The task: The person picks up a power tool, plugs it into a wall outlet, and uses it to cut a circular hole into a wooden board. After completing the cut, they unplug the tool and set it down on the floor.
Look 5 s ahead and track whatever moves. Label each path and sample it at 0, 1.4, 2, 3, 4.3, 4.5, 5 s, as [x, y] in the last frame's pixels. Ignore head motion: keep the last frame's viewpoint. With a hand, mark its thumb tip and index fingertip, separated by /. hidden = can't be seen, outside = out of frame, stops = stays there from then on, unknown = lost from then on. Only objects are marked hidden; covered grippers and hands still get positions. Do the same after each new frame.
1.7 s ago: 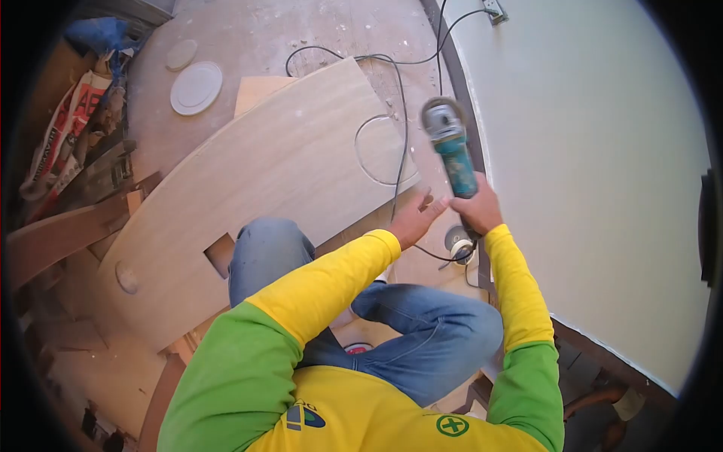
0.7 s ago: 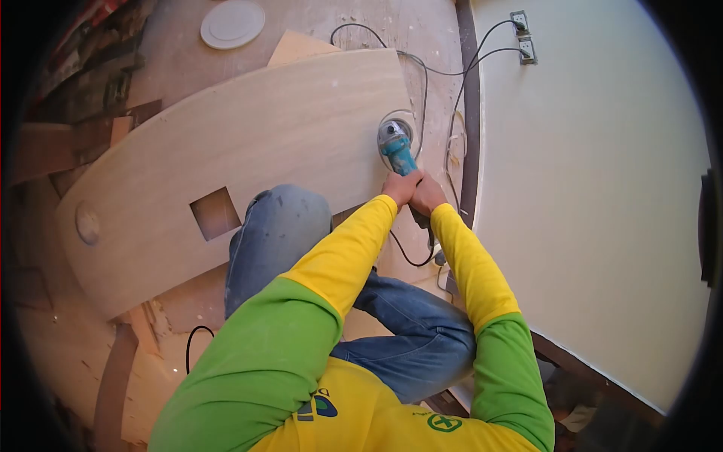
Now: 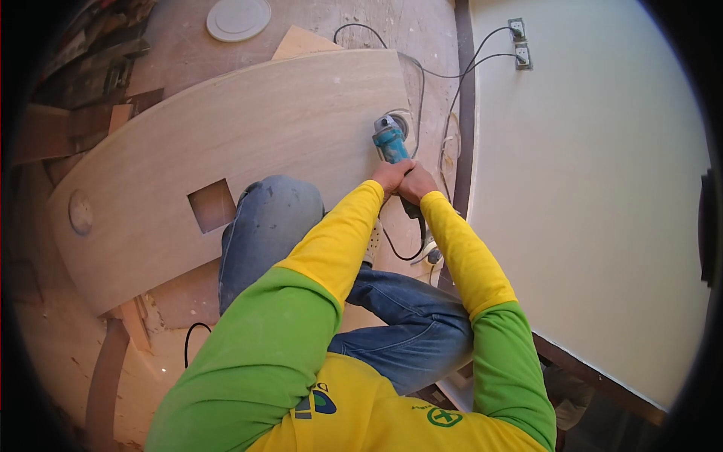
teal angle grinder: [393, 147] [533, 180] [542, 177] [413, 160] [408, 157] stops
black power cord: [420, 107] [411, 162] [426, 143] [430, 97] stops
left hand: [415, 156]/[408, 168] [435, 263]/[424, 252] [443, 198]/[434, 186] [439, 169]/[433, 172] [431, 166]/[419, 174] stops
right hand: [386, 180]/[404, 167] [516, 200]/[520, 196] [530, 201]/[535, 190] [427, 190]/[432, 170] [419, 185]/[425, 170] [418, 186]/[425, 169] [415, 187]/[421, 176]

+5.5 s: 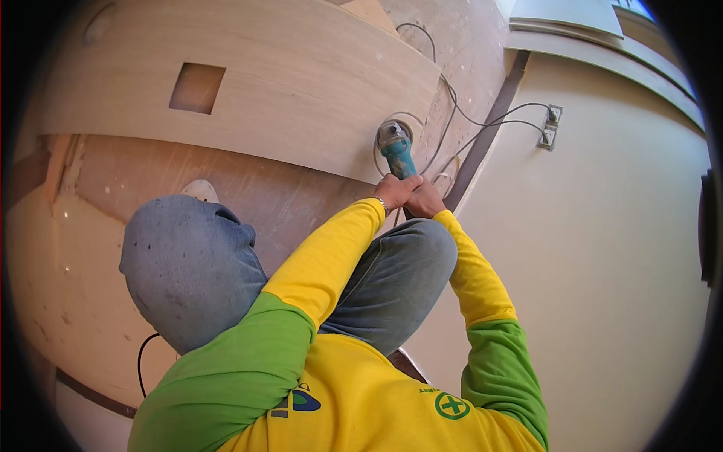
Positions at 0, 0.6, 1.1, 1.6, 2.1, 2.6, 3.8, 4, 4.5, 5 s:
teal angle grinder: [399, 156] [409, 170] [403, 167] [401, 166] [402, 163] [404, 175] [403, 173] stops
right hand: [394, 187]/[406, 183] [411, 197]/[423, 192] [405, 199]/[419, 186] [402, 201]/[418, 183] [402, 196]/[409, 181] [407, 211]/[421, 192] [407, 205]/[421, 189] [406, 205]/[420, 189] stops

